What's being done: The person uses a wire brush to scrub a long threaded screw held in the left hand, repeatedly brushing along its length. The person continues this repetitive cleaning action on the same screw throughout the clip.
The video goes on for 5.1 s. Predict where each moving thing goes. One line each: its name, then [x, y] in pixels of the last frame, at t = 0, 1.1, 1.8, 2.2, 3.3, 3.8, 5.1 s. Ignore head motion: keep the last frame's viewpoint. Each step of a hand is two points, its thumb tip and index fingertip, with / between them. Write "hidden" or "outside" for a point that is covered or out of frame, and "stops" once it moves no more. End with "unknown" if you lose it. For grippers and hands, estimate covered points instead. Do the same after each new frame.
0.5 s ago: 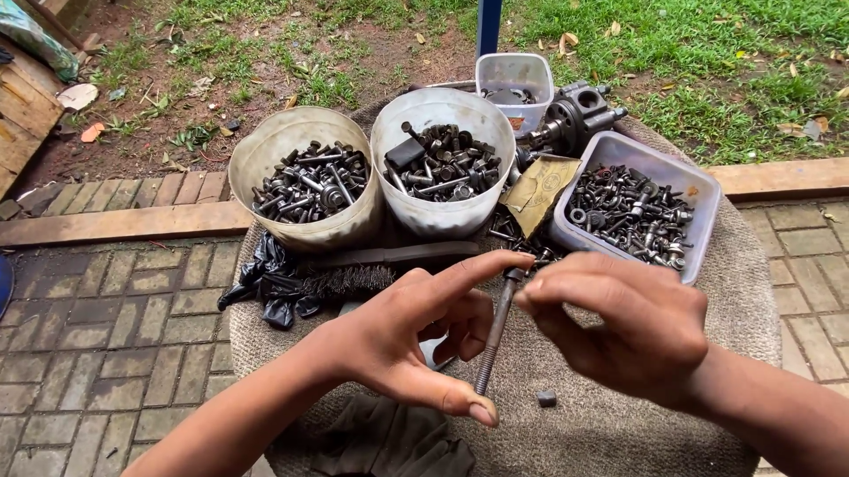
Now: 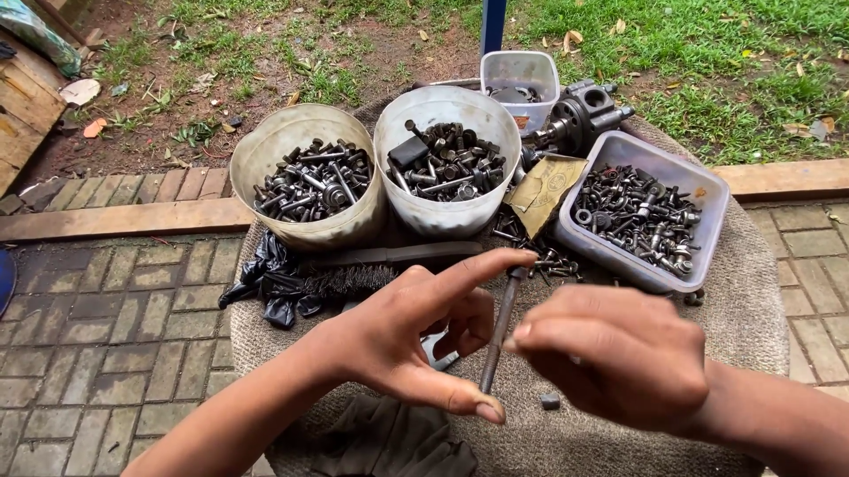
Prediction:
left hand: [492, 419]/[527, 254] [491, 397]/[515, 244] [492, 399]/[516, 249] [489, 405]/[519, 257] [491, 392]/[512, 243] stops
right hand: [519, 351]/[521, 333] [515, 308]/[521, 302] [508, 333]/[512, 324] [507, 335]/[514, 329] [510, 305]/[516, 302] [503, 340]/[508, 331] [499, 337]/[505, 335]

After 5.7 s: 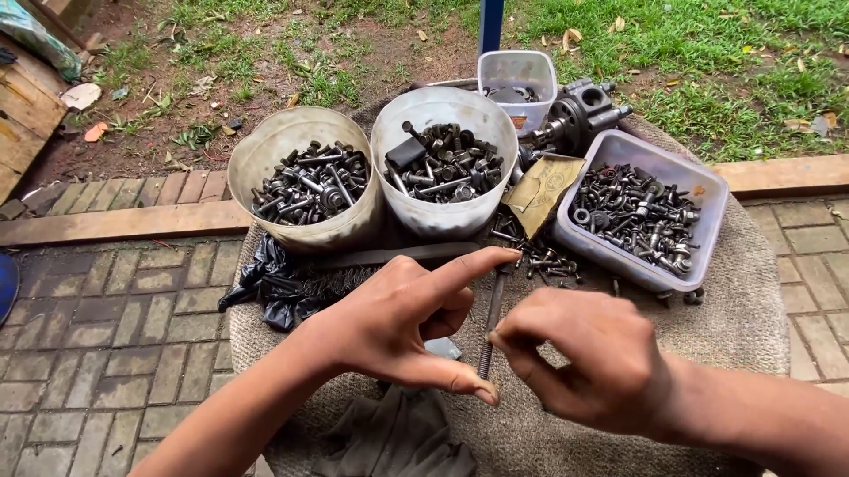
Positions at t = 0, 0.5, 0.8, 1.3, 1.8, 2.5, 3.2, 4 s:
left hand: [482, 397]/[509, 250] [486, 391]/[510, 248] [485, 396]/[509, 247] [484, 396]/[512, 251] [485, 391]/[507, 243] [490, 391]/[504, 241] [500, 370]/[507, 246] [500, 408]/[518, 266]
right hand: [497, 344]/[500, 338] [510, 298]/[512, 290] [512, 297]/[514, 289] [502, 329]/[501, 330] [508, 290]/[516, 276] [490, 326]/[506, 334] [495, 304]/[476, 333] [485, 362]/[499, 362]

